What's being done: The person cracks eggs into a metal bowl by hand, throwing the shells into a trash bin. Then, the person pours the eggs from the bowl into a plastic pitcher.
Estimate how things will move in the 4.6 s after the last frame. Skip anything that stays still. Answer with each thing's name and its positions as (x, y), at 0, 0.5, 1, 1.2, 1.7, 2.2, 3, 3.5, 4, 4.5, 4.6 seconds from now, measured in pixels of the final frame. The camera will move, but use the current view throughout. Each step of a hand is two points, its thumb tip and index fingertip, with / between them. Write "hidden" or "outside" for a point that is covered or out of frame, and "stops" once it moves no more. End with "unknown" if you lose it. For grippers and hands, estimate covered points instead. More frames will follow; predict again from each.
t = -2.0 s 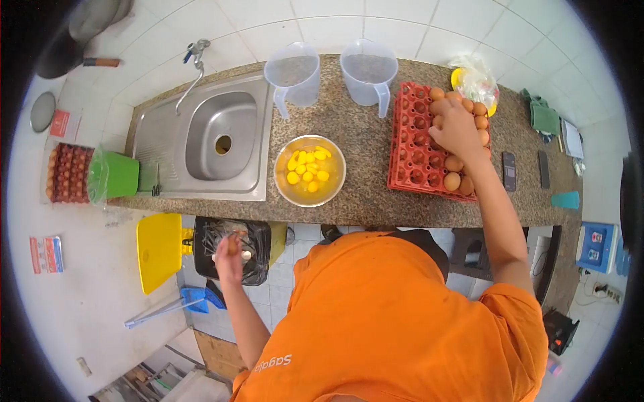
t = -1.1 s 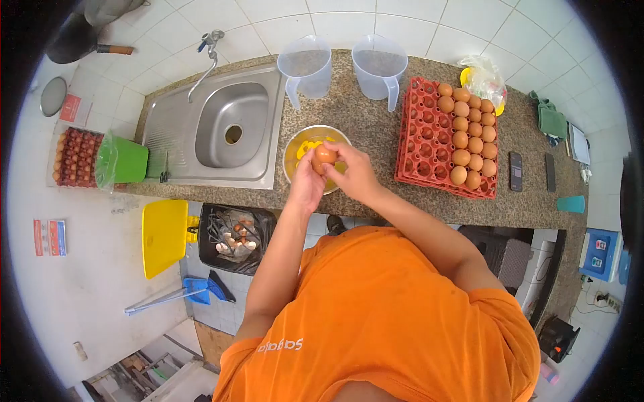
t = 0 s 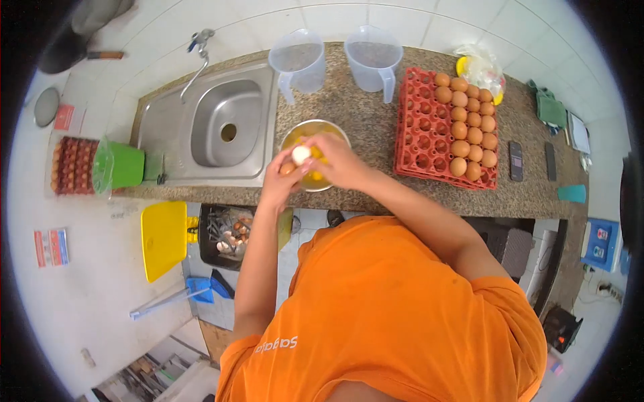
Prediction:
brown egg: (287, 168) (228, 240) (305, 165) (302, 162) (300, 162) (290, 158) (230, 221) (305, 159) (300, 160) stops
brown egg: (443, 94) (442, 95) (309, 156) (319, 154) (318, 157) (325, 139) hidden hidden hidden hidden hidden
brown egg: (442, 79) (442, 79) (442, 79) (442, 79) (442, 79) (442, 79) (443, 73) (320, 144) (307, 150) (316, 151) (316, 151)
left hand: (309, 166)/(303, 153) (221, 235)/(226, 236) (292, 147)/(309, 141) (312, 161)/(309, 147) (316, 165)/(310, 153) (305, 157)/(300, 142) (218, 209)/(220, 205) (284, 142)/(305, 139) (286, 146)/(302, 137) (310, 160)/(310, 146) (309, 160)/(309, 147)
right hand: (307, 164)/(306, 144) (443, 93)/(437, 85) (315, 163)/(311, 145) (321, 147)/(315, 146) (321, 164)/(316, 152) (330, 148)/(325, 132) (438, 77)/(446, 68) (322, 155)/(320, 137) (303, 157)/(304, 137) (320, 157)/(316, 146) (328, 153)/(319, 142)

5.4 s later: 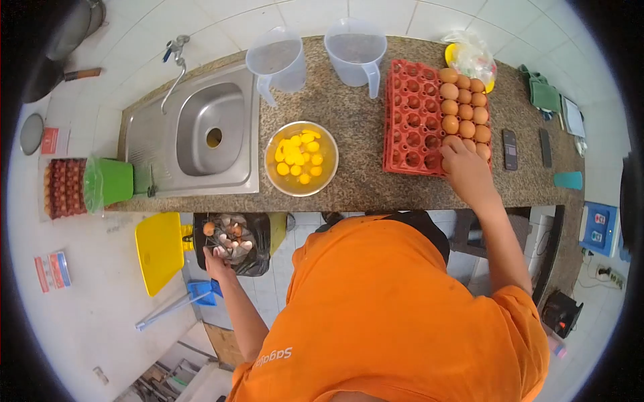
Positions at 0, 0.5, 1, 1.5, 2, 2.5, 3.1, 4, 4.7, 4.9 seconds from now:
brown egg: (216, 256) (289, 173) (280, 166) (274, 161) (219, 225) (247, 199) (278, 166) (259, 191) (242, 209) (261, 198)
brown egg: (449, 162) (352, 147) (298, 155) (304, 151) (208, 208) hidden hidden hidden hidden hidden
brown egg: (451, 142) (451, 142) (451, 142) (451, 142) (450, 143) (448, 145) (293, 156) (253, 175) hidden hidden
left hand: (204, 247)/(209, 245) (268, 164)/(288, 156) (298, 165)/(294, 147) (286, 159)/(283, 148) (198, 218)/(209, 202) (208, 202)/(244, 183) (285, 163)/(283, 145) (246, 181)/(256, 169) (219, 205)/(238, 194) (238, 191)/(260, 180)
right hand: (448, 168)/(445, 150) (357, 160)/(351, 136) (303, 157)/(303, 151) (310, 153)/(300, 140) (399, 120)/(407, 99) (453, 149)/(446, 128) (296, 161)/(290, 146) (283, 167)/(274, 134) (452, 133)/(451, 115) (453, 134)/(454, 115)

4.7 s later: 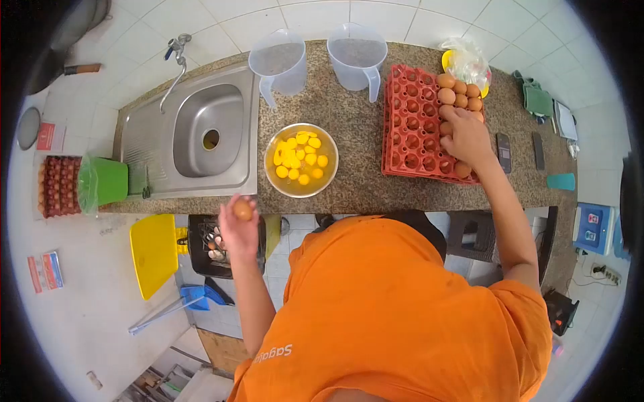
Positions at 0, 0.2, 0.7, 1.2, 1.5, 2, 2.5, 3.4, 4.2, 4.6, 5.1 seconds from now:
brown egg: (243, 209) (263, 198) (304, 170) (279, 166) (263, 161) (218, 236) (243, 192) (280, 168) (294, 166) (287, 168) (277, 170)
brown egg: (447, 129) (447, 130) (310, 158) (299, 156) (304, 136) (207, 230) hidden hidden hidden hidden hidden
brown egg: (446, 112) (446, 112) (446, 112) (446, 112) (446, 112) (431, 109) (410, 105) (300, 157) (304, 159) (305, 147) (275, 162)
left hand: (219, 205)/(238, 195) (240, 190)/(261, 180) (283, 152)/(305, 143) (292, 168)/(293, 149) (280, 160)/(278, 144) (200, 227)/(205, 215) (219, 190)/(240, 176) (298, 168)/(293, 146) (300, 170)/(296, 146) (290, 170)/(299, 138) (266, 171)/(276, 148)
right hand: (450, 135)/(449, 119) (451, 137)/(452, 118) (316, 165)/(314, 147) (309, 162)/(300, 150) (306, 150)/(294, 129) (407, 111)/(411, 91) (412, 112)/(414, 99) (303, 162)/(301, 149) (303, 172)/(296, 164) (312, 153)/(308, 143) (312, 150)/(308, 136)

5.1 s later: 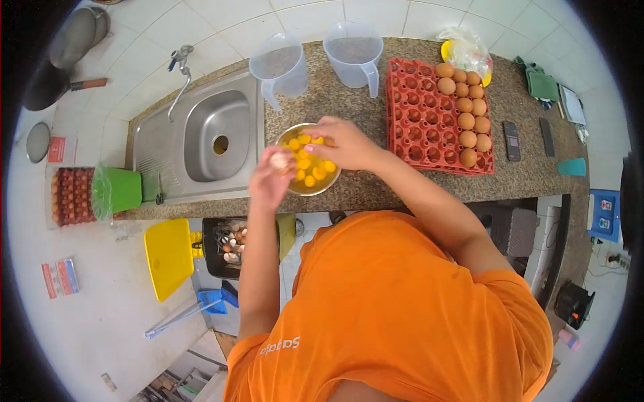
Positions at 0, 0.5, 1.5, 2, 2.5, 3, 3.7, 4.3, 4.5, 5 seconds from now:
brown egg: (281, 169) (286, 166) (296, 162) (289, 161) (280, 161) (224, 257) (289, 159) (300, 158) stops
brown egg: (446, 85) (446, 83) (313, 143) (309, 154) (312, 136) hidden hidden hidden hidden hidden
brown egg: (444, 70) (444, 70) (444, 70) (444, 70) (444, 70) (395, 95) (305, 150) (318, 152) stops
left hand: (270, 170)/(279, 148) (220, 220)/(207, 215) (295, 158)/(295, 146) (306, 165)/(304, 152) (295, 161)/(290, 140) (221, 242)/(212, 243) (267, 149)/(286, 141) (310, 162)/(306, 145) stops
right hand: (314, 148)/(310, 134) (450, 83)/(445, 72) (312, 149)/(310, 136) (313, 161)/(309, 152) (314, 149)/(316, 132) (442, 70)/(432, 55) (305, 159)/(304, 139) (310, 164)/(298, 149) (312, 161)/(303, 146) (316, 156)/(306, 143)

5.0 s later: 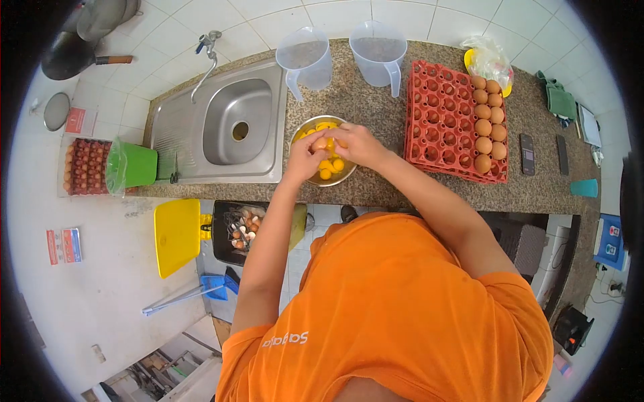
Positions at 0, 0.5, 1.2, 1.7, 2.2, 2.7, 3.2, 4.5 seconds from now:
metal bowl: (324, 151) (324, 151) (324, 151) (324, 151) (324, 151) (325, 150) (336, 134) (329, 13)
brown egg: (318, 145) (311, 135) (287, 199) (273, 218) (278, 243) (271, 243) (269, 230) (275, 253)
brown egg: (335, 143) (329, 128) hidden hidden hidden hidden hidden hidden
left hand: (324, 152)/(327, 135) (322, 145)/(322, 118) (270, 185)/(282, 176) (265, 206)/(269, 207) (271, 232)/(274, 235) (263, 233)/(267, 233) (262, 221)/(266, 220) (265, 243)/(268, 242)
right hand: (334, 147)/(325, 133) (328, 132)/(328, 123) (315, 171)/(310, 160) (350, 134)/(350, 132) (219, 219)/(206, 211) (342, 169)/(356, 163) (355, 156)/(355, 141) (341, 15)/(344, 7)

